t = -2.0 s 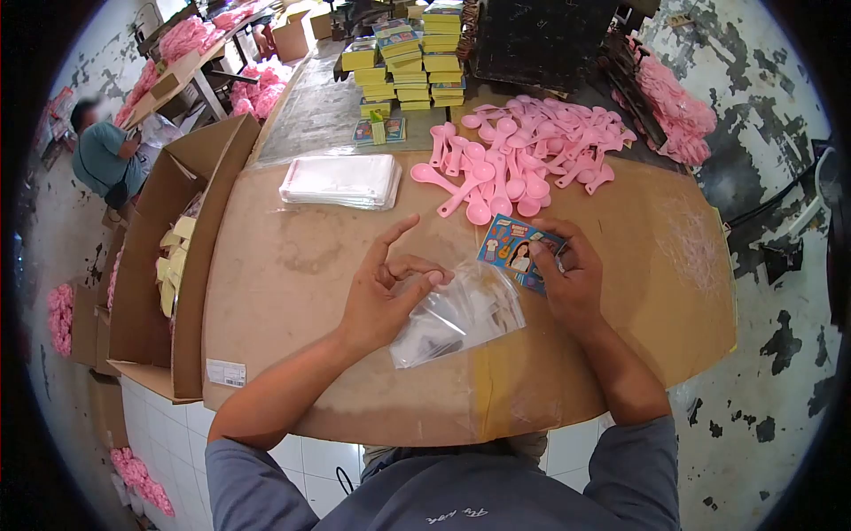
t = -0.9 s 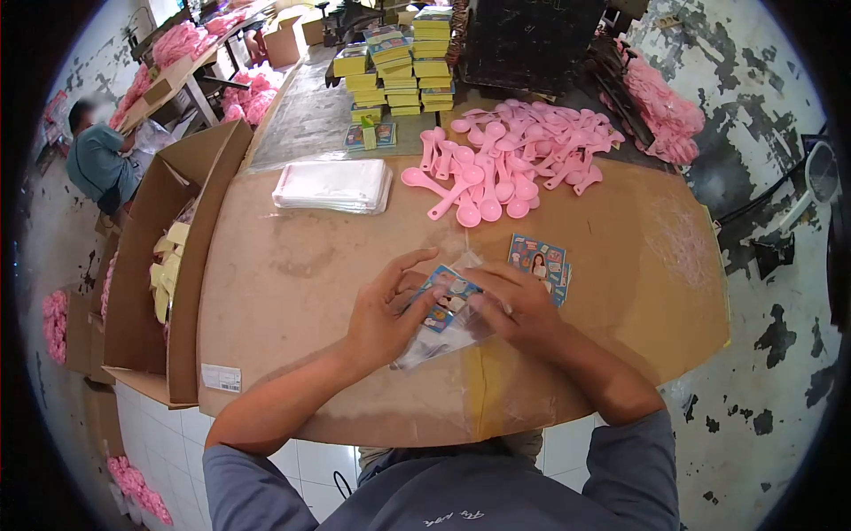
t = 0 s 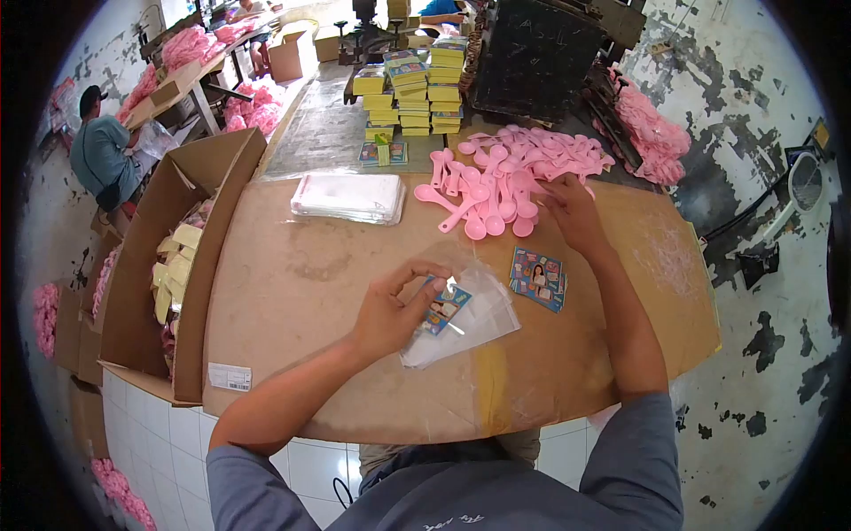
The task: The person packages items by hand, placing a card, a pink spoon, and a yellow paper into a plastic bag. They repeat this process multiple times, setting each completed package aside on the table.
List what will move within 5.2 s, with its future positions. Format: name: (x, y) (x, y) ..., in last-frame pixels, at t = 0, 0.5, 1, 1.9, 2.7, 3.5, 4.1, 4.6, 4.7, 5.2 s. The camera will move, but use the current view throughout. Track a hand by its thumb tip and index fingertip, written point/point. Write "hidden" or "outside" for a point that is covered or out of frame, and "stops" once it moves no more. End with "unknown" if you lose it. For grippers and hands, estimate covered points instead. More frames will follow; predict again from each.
blue printed card with yellow back: (444, 305) (444, 324) (437, 338) (445, 352) (459, 338) (443, 359) (451, 347) (456, 334) (457, 333) (459, 327)
clear plastic bag: (441, 313) (446, 323) (446, 329) (450, 340) (459, 323) (444, 353) (455, 331) (456, 325) (457, 325) (458, 314)
pink plastic spoon: (544, 190) (490, 284) (495, 299) (459, 327) (470, 329) hidden hidden hidden hidden hidden
left hand: (441, 287)/(445, 276) (449, 297)/(453, 281) (453, 302)/(458, 291) (462, 313)/(470, 309) (455, 332)/(469, 282) (452, 324)/(451, 284) (456, 311)/(462, 287) (451, 292)/(458, 275) (449, 291)/(458, 275) (447, 289)/(455, 286)
right hand: (543, 206)/(535, 189) (515, 277)/(505, 269) (507, 293)/(498, 284) (469, 291)/(445, 271) (503, 302)/(495, 289) (466, 304)/(469, 285) (575, 248)/(579, 255) (660, 258)/(657, 238) (660, 267)/(655, 248) (537, 284)/(531, 261)

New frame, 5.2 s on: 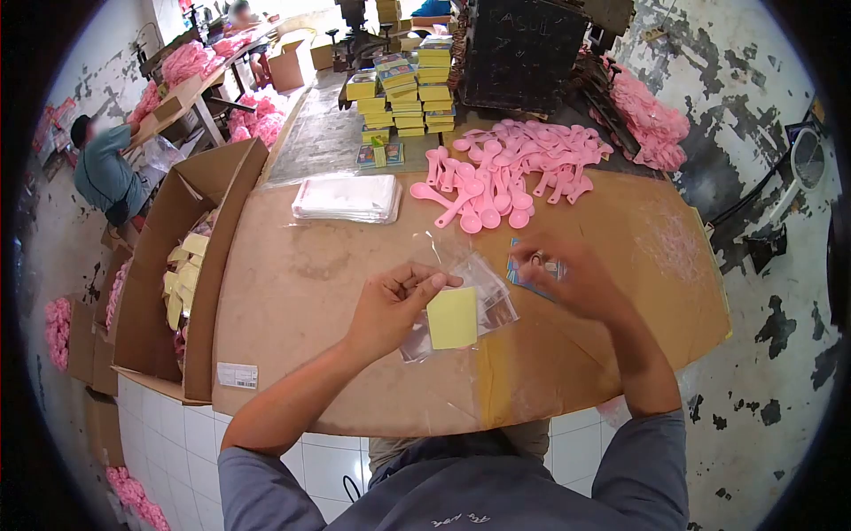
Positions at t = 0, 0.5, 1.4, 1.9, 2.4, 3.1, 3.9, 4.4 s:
clear plastic bag: (451, 305) (464, 308) (466, 314) (466, 317) (462, 307) hidden hidden hidden
blue printed card with yellow back: (532, 267) (532, 267) (532, 267) (532, 267) (532, 267) (536, 266) (530, 265) (513, 270)
left hand: (439, 280)/(447, 278) (445, 288)/(453, 279) (440, 287)/(451, 279) (441, 287)/(450, 282) (438, 279)/(445, 263) (313, 233)/(339, 220) (455, 285)/(457, 272) (466, 298)/(466, 283)
right hand: (529, 272)/(521, 249) (482, 290)/(473, 275) (497, 289)/(484, 282) (490, 296)/(481, 286) (483, 311)/(471, 291) (544, 263)/(542, 241) (536, 260)/(531, 248) (523, 269)/(517, 254)

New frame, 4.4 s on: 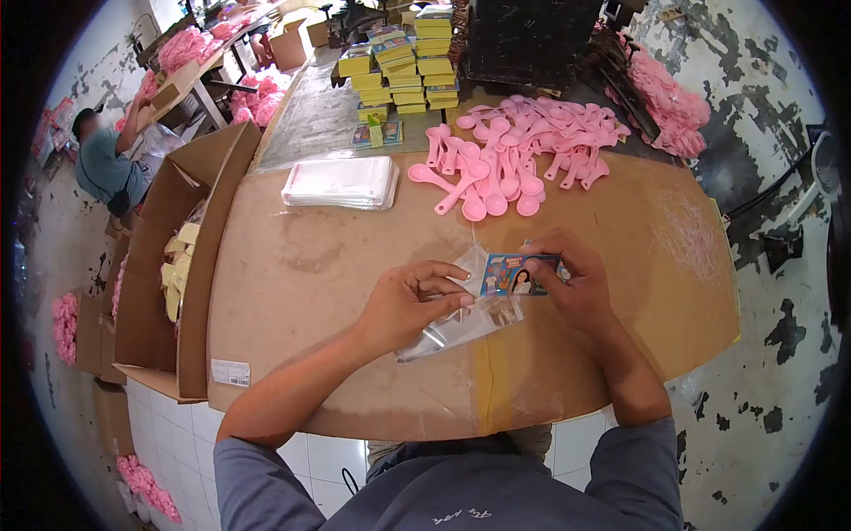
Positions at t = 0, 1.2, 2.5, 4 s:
blue printed card with yellow back: (517, 275) (447, 312) (448, 332) (447, 363)
clear plastic bag: (449, 308) (446, 314) (447, 328) (457, 335)
pink plastic spoon: hidden (531, 195) (474, 274) hidden
right hand: (530, 268)/(524, 250) (534, 192)/(533, 177) (494, 268)/(501, 223) (486, 279)/(487, 260)

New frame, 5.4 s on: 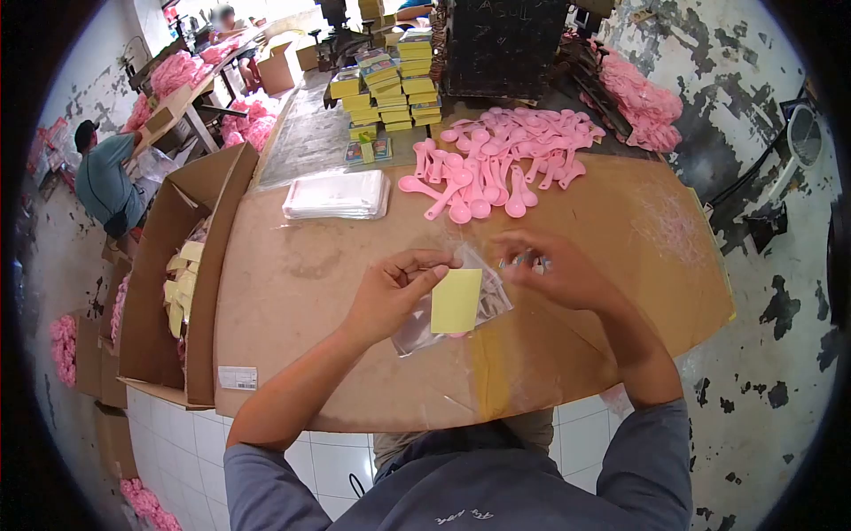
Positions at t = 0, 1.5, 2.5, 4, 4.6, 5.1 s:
blue printed card with yellow back: (455, 300) (462, 293) (183, 244) hidden hidden hidden
clear plastic bag: (456, 293) (462, 293) (183, 244) hidden hidden hidden
pink plastic spoon: (456, 333) (472, 326) hidden hidden hidden hidden
blue printed card with yellow back: (532, 263) (532, 263) (532, 263) (484, 261) (478, 254) (463, 265)
clear plastic bag: hidden hidden (443, 302) (422, 263) (439, 312) (437, 309)
left hand: (440, 267)/(451, 258) (435, 271)/(445, 259) (290, 210)/(308, 192) (412, 260)/(414, 241) (452, 301)/(448, 266) (452, 298)/(450, 260)
right hand: (511, 267)/(504, 243) (484, 272)/(473, 248) (540, 245)/(539, 225) (495, 271)/(489, 260) (495, 259)/(485, 241) (490, 258)/(487, 242)

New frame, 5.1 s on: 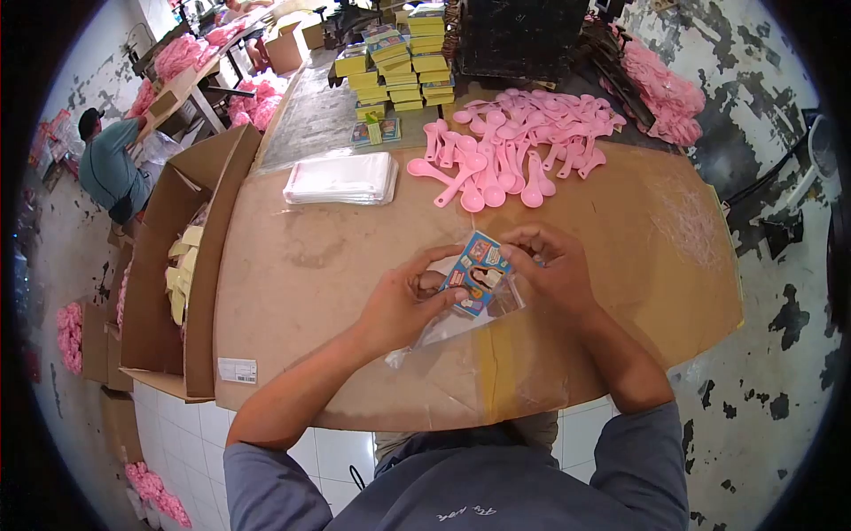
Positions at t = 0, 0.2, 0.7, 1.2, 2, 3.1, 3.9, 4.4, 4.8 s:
blue printed card with yellow back: (476, 272) (463, 281) (437, 304) (442, 304) (450, 320) (458, 319) (464, 332) (459, 334) (442, 311)
clear plastic bag: (445, 305) (445, 303) (435, 307) (436, 312) (446, 320) (459, 297) (463, 317) (460, 323) (443, 301)
pink plastic spoon: (532, 185) (532, 185) (533, 187) (548, 202) (496, 262) (469, 290) (445, 368) (424, 366) (418, 343)
pink plastic spoon: (544, 179) (544, 179) (540, 178) (537, 177) (557, 195) stops
left hand: (462, 296)/(460, 254) (460, 289)/(458, 248) (449, 280)/(455, 260) (451, 282)/(459, 262) (463, 300)/(470, 282) (466, 318)/(480, 270) (449, 292)/(453, 264) (456, 302)/(460, 259) (441, 271)/(448, 242)
right hand: (505, 254)/(501, 236) (495, 268)/(491, 250) (538, 204)/(538, 187) (544, 205)/(547, 178) (511, 245)/(511, 206) (511, 275)/(506, 263) (470, 276)/(467, 259) (485, 261)/(483, 238) (623, 232)/(618, 219)

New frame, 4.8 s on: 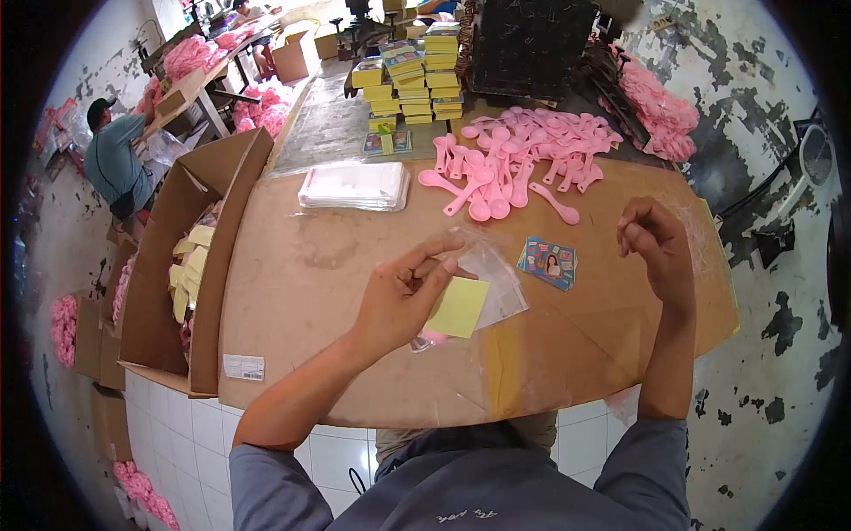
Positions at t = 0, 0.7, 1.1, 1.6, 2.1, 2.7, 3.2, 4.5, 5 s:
blue printed card with yellow back: (456, 307) (471, 324) (467, 297) (474, 298) (474, 295) (480, 294) (478, 287) hidden hidden
clear plastic bag: (456, 299) (472, 313) (466, 288) (472, 289) (474, 289) (480, 294) (478, 288) hidden hidden
pink plastic spoon: (435, 335) (439, 350) (459, 332) (472, 335) (464, 329) (472, 329) (472, 325) hidden hidden
left hand: (456, 269)/(462, 244) (472, 296)/(476, 257) (453, 265)/(453, 239) (453, 260)/(456, 240) (453, 267)/(459, 253) (449, 274)/(458, 262) (448, 269)/(454, 253) (411, 241)/(405, 223) (458, 271)/(448, 250)
right hand: (620, 236)/(615, 224) (520, 247)/(528, 235) (686, 217)/(686, 214) (598, 220)/(599, 206) (489, 274)/(481, 260) (506, 264)/(497, 258) (498, 280)/(494, 250) (709, 222)/(702, 219) (691, 228)/(689, 220)

